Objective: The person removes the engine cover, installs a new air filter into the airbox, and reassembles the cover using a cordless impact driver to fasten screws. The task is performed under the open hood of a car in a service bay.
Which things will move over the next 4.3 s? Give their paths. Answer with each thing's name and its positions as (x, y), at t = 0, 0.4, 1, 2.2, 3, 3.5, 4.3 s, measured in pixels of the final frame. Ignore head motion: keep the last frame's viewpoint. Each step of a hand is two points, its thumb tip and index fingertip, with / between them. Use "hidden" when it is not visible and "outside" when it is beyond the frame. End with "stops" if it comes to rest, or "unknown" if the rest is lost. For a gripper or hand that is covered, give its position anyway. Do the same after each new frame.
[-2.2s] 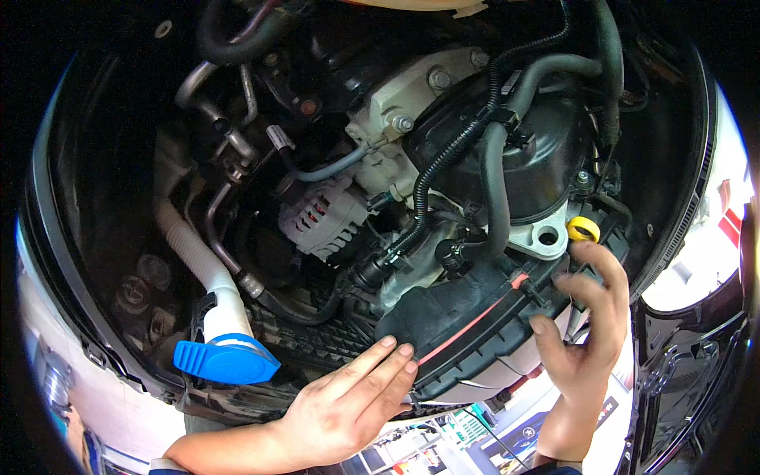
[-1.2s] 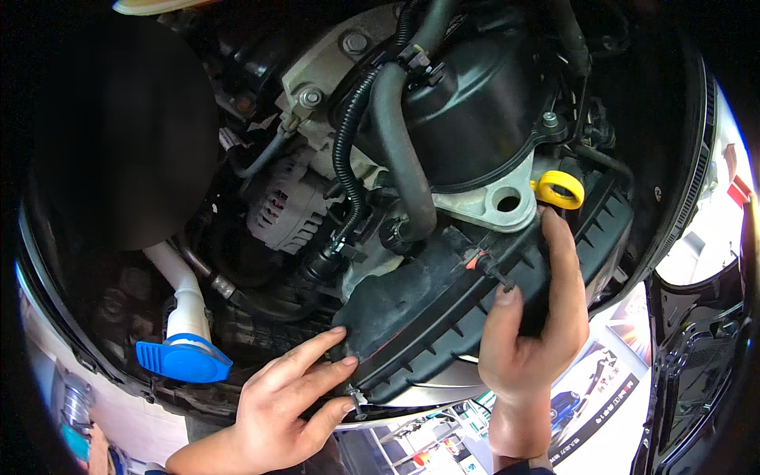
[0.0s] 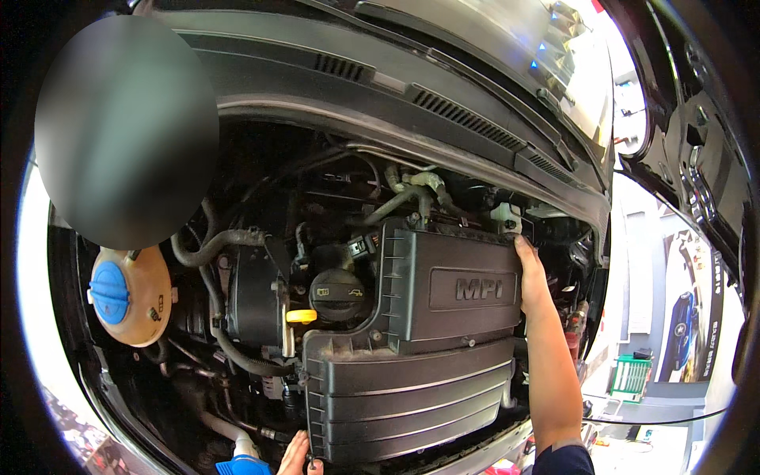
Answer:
left hand: (314, 464)/(305, 440) (312, 463)/(302, 440) (387, 222)/(377, 201) (377, 224)/(368, 216) (396, 222)/(389, 218) (399, 219)/(386, 227) (405, 222)/(388, 223)
right hand: (521, 239)/(509, 236) (521, 238)/(508, 234) (516, 236)/(501, 235) (502, 232)/(502, 223) (432, 213)/(434, 213) (433, 218)/(435, 215) (432, 224)/(427, 214)

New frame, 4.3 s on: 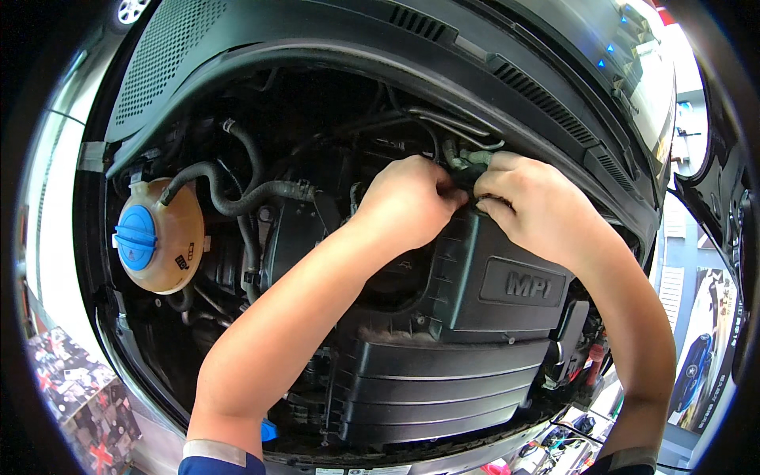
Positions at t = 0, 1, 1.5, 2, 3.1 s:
black plastic MPI airbox cover: (461, 338) (457, 334) (463, 330) (464, 330) (459, 317)
left hand: (463, 199)/(444, 198) (448, 196)/(428, 199) (447, 195)/(426, 204) (431, 182)/(410, 192) (378, 144)/(371, 141)
right hand: (491, 206)/(488, 195) (562, 270)/(552, 258) (560, 237)/(550, 241) (552, 234)/(543, 247) (497, 408)/(493, 410)

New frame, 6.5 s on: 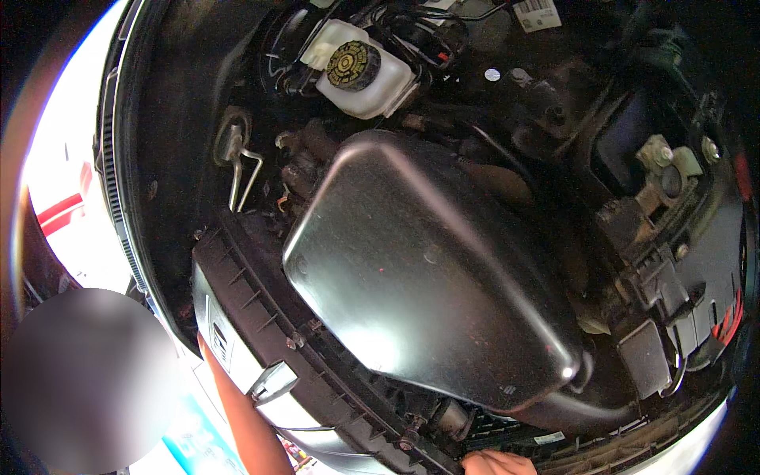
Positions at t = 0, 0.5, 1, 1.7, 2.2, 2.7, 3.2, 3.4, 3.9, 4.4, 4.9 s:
black plastic MPI airbox cover: (285, 380) (299, 384) (326, 355) (310, 383) (322, 373) (316, 376) (327, 367) (333, 359) (342, 352) (343, 354) (356, 341)
right hand: outside/(460, 466) (441, 472)/(453, 443) (412, 470)/(454, 418) (390, 461)/(419, 397) (409, 455)/(437, 390) (401, 464)/(432, 389) (413, 457)/(446, 386) (418, 458)/(457, 387) (413, 459)/(462, 382) (411, 457)/(462, 379) (422, 446)/(462, 410)

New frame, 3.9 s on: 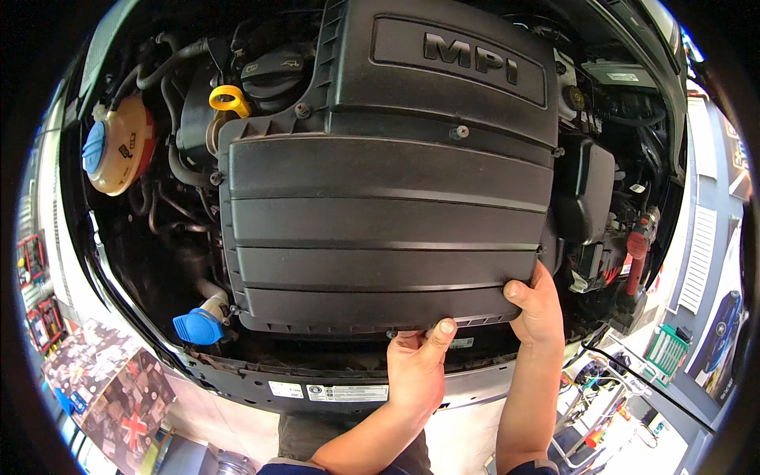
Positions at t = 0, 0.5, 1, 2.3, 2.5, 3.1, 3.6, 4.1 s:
black plastic MPI airbox cover: (399, 172) (394, 174) (401, 173) (309, 290) (310, 290) (321, 209) (244, 229) (259, 217)
left hand: (445, 324)/(440, 307) (441, 319)/(443, 309) (415, 384)/(427, 367) (218, 308)/(236, 280) (222, 306)/(238, 277) (257, 310)/(251, 274) (268, 324)/(269, 279) (263, 333)/(269, 286)
right hand: (507, 287)/(503, 249) (501, 287)/(500, 248) (511, 276)/(556, 248) (431, 332)/(428, 323) (425, 330)/(427, 329) (418, 334)/(422, 339) (292, 326)/(250, 262) (293, 339)/(265, 265)

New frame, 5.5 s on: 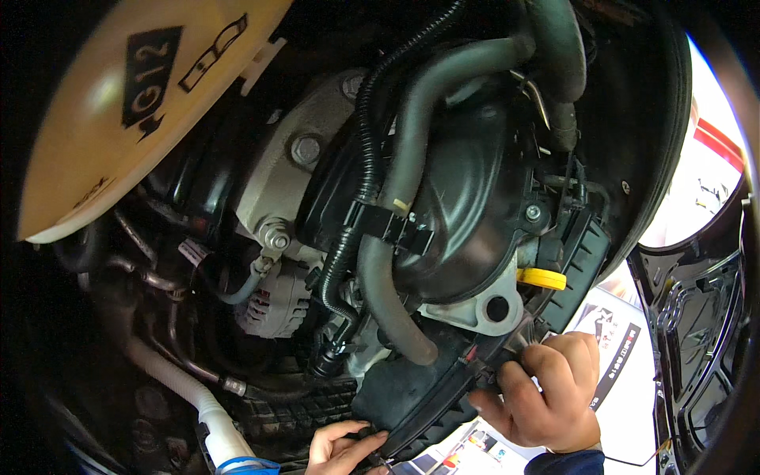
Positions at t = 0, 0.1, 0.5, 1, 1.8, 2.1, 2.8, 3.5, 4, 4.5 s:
black plastic MPI airbox cover: (517, 356) (512, 356) (513, 349) (514, 343) (513, 350) (509, 355) (497, 338) (534, 333) (528, 337) (540, 337)
left hand: (374, 469)/(382, 436) (375, 467)/(382, 435) (377, 467)/(385, 435) (379, 467)/(383, 434) (375, 461)/(382, 433) (363, 459)/(371, 432) (365, 468)/(367, 436) outside/(359, 451) outside/(353, 450) outside/(355, 449)
right hand: (471, 389)/(506, 370) (471, 387)/(504, 371) (474, 383)/(496, 361) (480, 384)/(507, 357) (487, 380)/(519, 336) (500, 364)/(535, 315) (527, 331)/(545, 322) (546, 346)/(556, 323) (593, 252)/(607, 216) (607, 246)/(606, 219)

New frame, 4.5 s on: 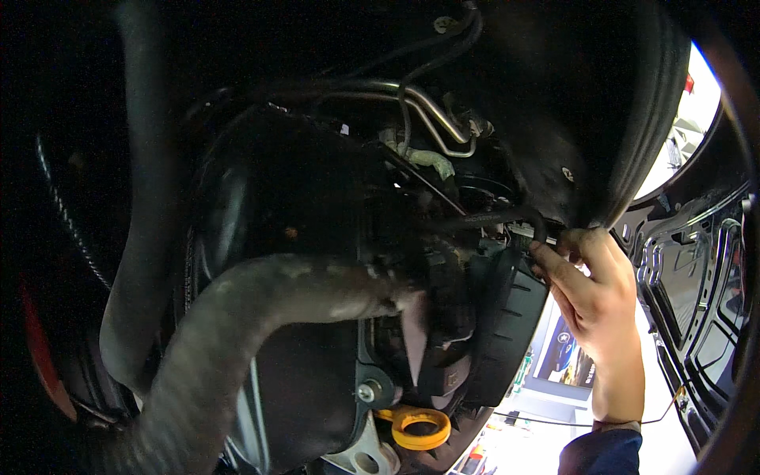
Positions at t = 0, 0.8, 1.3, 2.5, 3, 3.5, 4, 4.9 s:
black plastic MPI airbox cover: (493, 380) (480, 378) (444, 400) (452, 396) (468, 381) (463, 383) (463, 387) (471, 393)
left hand: outside outside outside outside (460, 426)/(478, 401) (442, 421)/(469, 395) (444, 416)/(469, 392) (449, 420)/(468, 394)
right hand: (551, 278)/(543, 249) (519, 282)/(508, 233) (509, 276)/(504, 232) (505, 389)/(530, 356) (473, 406)/(504, 365) (468, 408)/(500, 364) (464, 408)/(491, 359) (513, 249)/(511, 243)

